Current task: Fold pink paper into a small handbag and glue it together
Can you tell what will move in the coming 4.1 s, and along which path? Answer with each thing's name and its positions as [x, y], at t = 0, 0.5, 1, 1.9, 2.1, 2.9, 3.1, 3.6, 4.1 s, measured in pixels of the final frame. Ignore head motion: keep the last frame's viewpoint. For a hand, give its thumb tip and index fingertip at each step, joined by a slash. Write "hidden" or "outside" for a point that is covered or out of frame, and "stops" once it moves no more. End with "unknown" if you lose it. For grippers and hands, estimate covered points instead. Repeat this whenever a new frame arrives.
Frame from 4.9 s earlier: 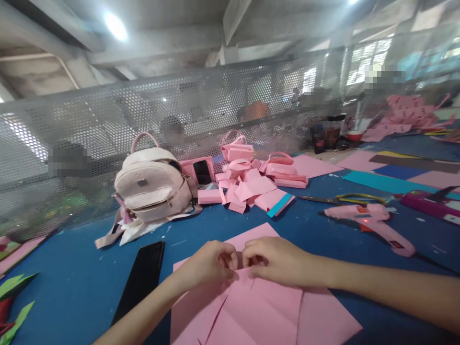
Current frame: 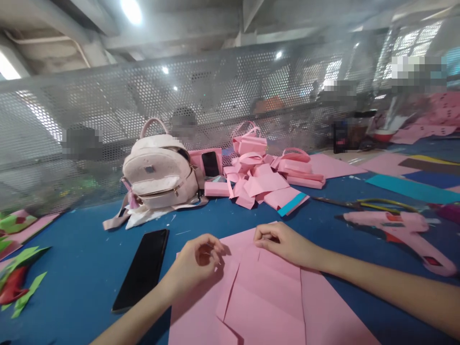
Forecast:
creased pink paper with folded flaps: [262, 299] [258, 285] [260, 288] [269, 298] [269, 299] [260, 285] [257, 280] [244, 248] [238, 253]
left hand: [221, 263]/[222, 254] [223, 263]/[219, 256] [218, 262]/[222, 255] [259, 246]/[245, 262] [264, 244]/[243, 255] [234, 235]/[232, 227] [224, 240]/[222, 233] [215, 241]/[210, 222] [203, 228]/[209, 227]
right hand: [255, 242]/[263, 248] [254, 239]/[263, 247] [254, 240]/[263, 249] [261, 241]/[268, 253] [263, 238]/[275, 248] [261, 235]/[268, 243] [258, 234]/[267, 243] [262, 214]/[262, 215] [262, 217]/[256, 218]

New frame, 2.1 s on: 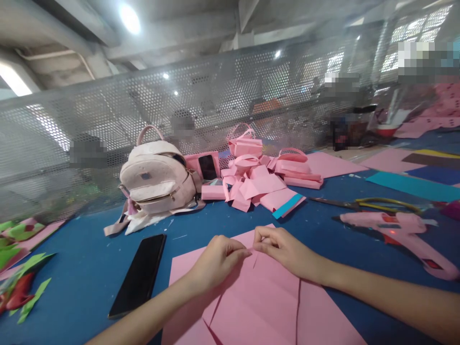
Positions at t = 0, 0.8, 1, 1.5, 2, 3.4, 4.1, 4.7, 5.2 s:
creased pink paper with folded flaps: [254, 305] [247, 290] [245, 285] [234, 253] [228, 257] [230, 268] [238, 273] [240, 277] [240, 279]
left hand: [252, 249]/[230, 261] [223, 240]/[222, 232] [214, 245]/[212, 238] [205, 246]/[202, 226] [194, 234]/[201, 231] [196, 241]/[201, 235] [210, 265]/[220, 258] [213, 270]/[221, 261] [213, 269]/[222, 259]
right hand: [251, 242]/[263, 252] [249, 240]/[258, 248] [246, 238]/[257, 248] [252, 218]/[253, 218] [252, 221]/[247, 221] [250, 224]/[247, 228] [250, 232]/[247, 236] [259, 237]/[250, 233] [260, 237]/[258, 246]

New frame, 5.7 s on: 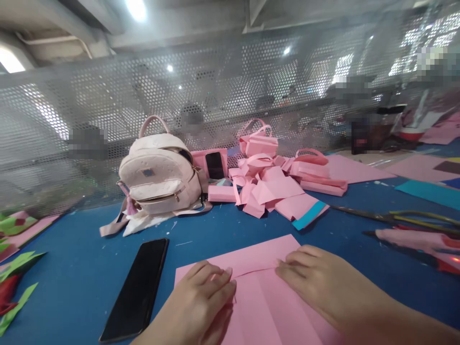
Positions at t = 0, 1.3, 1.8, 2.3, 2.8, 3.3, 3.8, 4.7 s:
creased pink paper with folded flaps: [263, 314] [269, 331] [274, 335] [278, 337] [278, 336] [271, 327] [267, 318] [265, 306]
left hand: [226, 302]/[244, 284] [228, 309]/[232, 275] [253, 322]/[259, 285] [253, 335]/[260, 293] [237, 297]/[224, 333] [243, 299]/[253, 302] [243, 304]/[253, 303] [232, 286]/[233, 303]
right hand: [292, 280]/[281, 279] [288, 290]/[285, 270] [278, 271]/[296, 277] [279, 266]/[292, 281] [277, 272]/[312, 287] [277, 269]/[305, 282] [276, 272]/[305, 279] [281, 247]/[286, 269]

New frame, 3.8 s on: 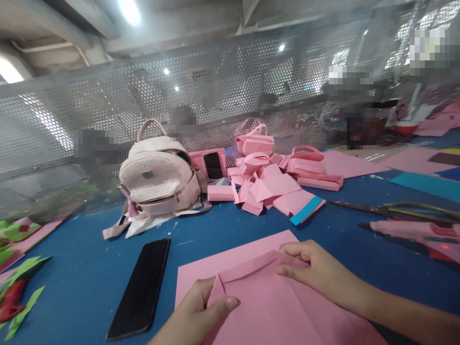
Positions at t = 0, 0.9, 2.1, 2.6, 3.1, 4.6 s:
creased pink paper with folded flaps: [264, 308] [262, 296] [258, 306] [258, 306] [256, 293] [251, 295]
left hand: [241, 294]/[251, 294] [230, 279]/[233, 296] [232, 289]/[229, 306] [233, 289]/[228, 302] [226, 276]/[223, 288] [206, 253]/[213, 248]
right hand: [273, 265]/[301, 270] [277, 241]/[282, 261] [272, 254]/[290, 269] [273, 252]/[287, 265] [275, 246]/[289, 263] [277, 239]/[268, 241]

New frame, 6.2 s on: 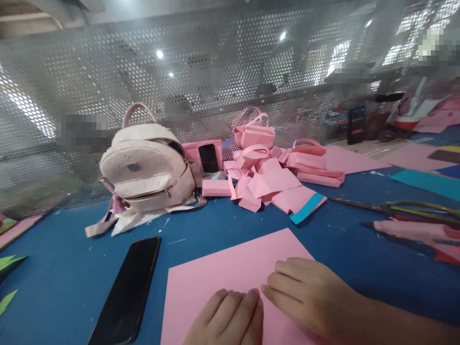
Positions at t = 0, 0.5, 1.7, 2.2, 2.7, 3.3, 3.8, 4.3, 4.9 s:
creased pink paper with folded flaps: [270, 326] [271, 326] [272, 317] [285, 330] outside outside outside [278, 327] [264, 307]
left hand: [252, 322]/[262, 301] [259, 335]/[262, 301] unknown
right hand: [275, 290]/[271, 299] [277, 293]/[272, 299] [275, 287]/[266, 295] [329, 296]/[319, 306] [293, 322]/[293, 299] [292, 310]/[307, 308] [275, 285]/[316, 286] [273, 249]/[300, 261] [271, 244]/[288, 257]

